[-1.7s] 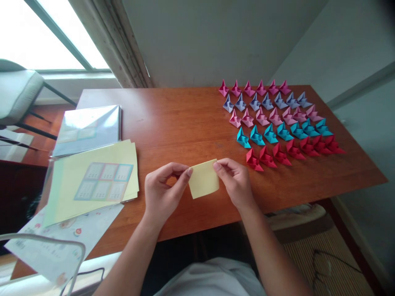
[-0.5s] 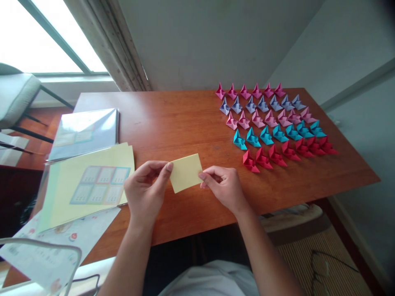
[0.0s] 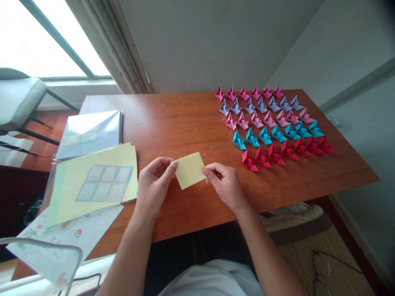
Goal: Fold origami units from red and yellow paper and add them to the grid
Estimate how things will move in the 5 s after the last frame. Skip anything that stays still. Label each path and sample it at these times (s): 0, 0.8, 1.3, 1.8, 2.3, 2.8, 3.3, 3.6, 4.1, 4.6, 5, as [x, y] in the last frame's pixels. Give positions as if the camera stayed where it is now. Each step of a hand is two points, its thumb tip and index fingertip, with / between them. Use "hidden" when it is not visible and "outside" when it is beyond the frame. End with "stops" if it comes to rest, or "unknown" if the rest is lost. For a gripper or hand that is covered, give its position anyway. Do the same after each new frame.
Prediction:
folded yellow paper: [190, 170] [193, 185] [198, 183] [201, 190] [202, 198] [192, 190] [197, 191] [198, 194] [198, 199] [198, 204] [199, 207]
left hand: [181, 164]/[177, 167] [187, 184]/[183, 191] [196, 186]/[194, 182] [191, 185]/[190, 184] [194, 188]/[193, 194] [184, 182]/[182, 185] [176, 182]/[179, 183] [179, 185]/[184, 188] [183, 188]/[188, 193] [184, 190]/[189, 193] [187, 193]/[192, 192]
right hand: [203, 170]/[204, 177] [194, 192]/[192, 170] [199, 188]/[194, 175] [214, 173]/[211, 177] [207, 180]/[208, 189] [204, 183]/[204, 189] [211, 181]/[210, 186] [211, 182]/[210, 187] [211, 184]/[211, 191] [210, 188]/[209, 194] [211, 190]/[211, 196]

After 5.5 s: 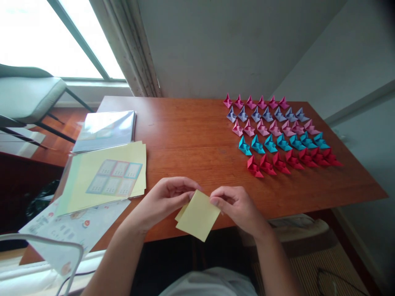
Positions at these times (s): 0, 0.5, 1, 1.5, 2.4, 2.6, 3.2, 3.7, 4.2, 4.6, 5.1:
folded yellow paper: [199, 215] [197, 191] [204, 183] [203, 186] [202, 188] stops
left hand: [199, 195]/[201, 193] [190, 175]/[195, 177] [194, 172]/[198, 163] [191, 185]/[195, 177] stops
right hand: [208, 199]/[209, 207] [196, 208]/[207, 173] [213, 176]/[210, 173] [215, 173]/[213, 173] [219, 184]/[209, 179] [215, 190]/[205, 186] [217, 198]/[206, 193] stops

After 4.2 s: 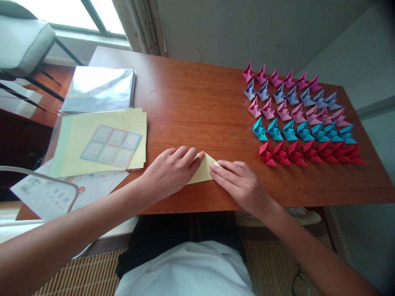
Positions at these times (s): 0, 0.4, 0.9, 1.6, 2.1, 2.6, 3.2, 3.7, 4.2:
folded yellow paper: [203, 169] [203, 169] [202, 169] [205, 168] [207, 168] [210, 169] [211, 169] [209, 168] [208, 169]
left hand: [191, 165]/[202, 155] [191, 164]/[202, 154] [191, 164]/[201, 155] [195, 174]/[207, 162] [203, 181]/[207, 166] [202, 180]/[208, 164] [201, 180]/[208, 164] [203, 185]/[210, 164] [200, 183]/[204, 170]
right hand: [221, 180]/[210, 177] [221, 180]/[210, 176] [220, 181]/[210, 175] [220, 181]/[209, 175] [220, 173]/[212, 168] [208, 152]/[216, 155] [238, 173]/[238, 168] [224, 169]/[229, 169] [223, 171]/[228, 168]

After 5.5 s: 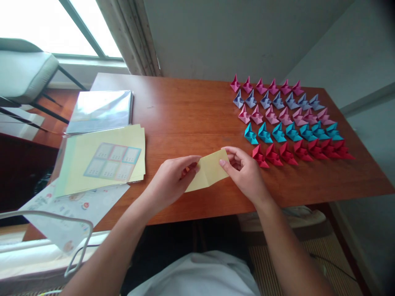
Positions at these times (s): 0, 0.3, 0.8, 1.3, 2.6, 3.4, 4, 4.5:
left hand: [198, 167]/[202, 166] [197, 170]/[201, 162] [198, 173]/[200, 164] [195, 173]/[198, 164] [191, 174]/[200, 164] [196, 182]/[206, 168] stops
right hand: [221, 161]/[221, 150] [222, 159]/[221, 156] [223, 161]/[222, 160] [223, 162]/[221, 161] [222, 181]/[210, 179] stops

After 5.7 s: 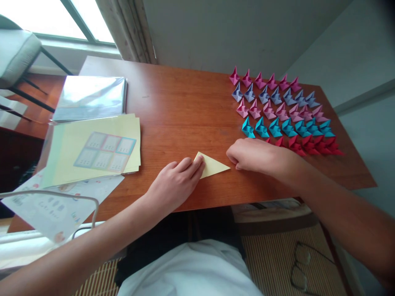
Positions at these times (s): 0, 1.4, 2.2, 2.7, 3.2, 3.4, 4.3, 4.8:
folded yellow paper: [209, 166] [210, 172] [210, 172] [207, 170] [212, 168] [211, 168] [210, 176] [209, 171]
left hand: [191, 174]/[203, 164] [217, 177]/[217, 155] [217, 178]/[222, 157] [212, 173]/[217, 154] [214, 175]/[215, 152] [205, 171]/[211, 151] [196, 162]/[211, 156] [208, 169]/[210, 153]
right hand: [240, 166]/[239, 168] [212, 166]/[211, 153] [209, 166]/[210, 157] [204, 180]/[208, 150] [216, 170]/[210, 151] [216, 167]/[206, 157] [217, 165]/[208, 161] [216, 167]/[208, 153]

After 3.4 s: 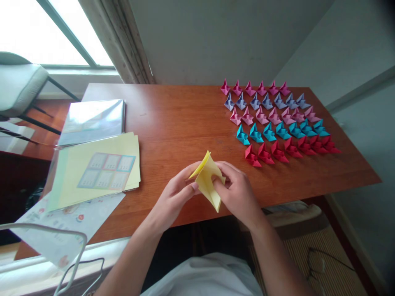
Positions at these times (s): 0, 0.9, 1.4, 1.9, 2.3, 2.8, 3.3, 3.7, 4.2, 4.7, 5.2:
folded yellow paper: [209, 179] [207, 187] [207, 183] [207, 184] [208, 183] [208, 183] [208, 184] [204, 186] [214, 188] [215, 189] [203, 182]
left hand: [202, 183]/[207, 162] [193, 175]/[207, 167] [205, 182]/[207, 165] [204, 187]/[207, 164] [193, 178]/[204, 162] [189, 168]/[202, 162] [192, 168]/[205, 164] [197, 170]/[209, 168] [213, 177]/[215, 170] [213, 178]/[216, 170] [201, 173]/[203, 169]
right hand: [214, 178]/[204, 169] [214, 176]/[205, 172] [214, 177]/[205, 165] [214, 174]/[205, 170] [216, 172]/[206, 170] [215, 173]/[205, 170] [215, 174]/[206, 170] [215, 180]/[200, 174] [215, 173]/[234, 145] [214, 173]/[218, 153] [218, 176]/[215, 169]

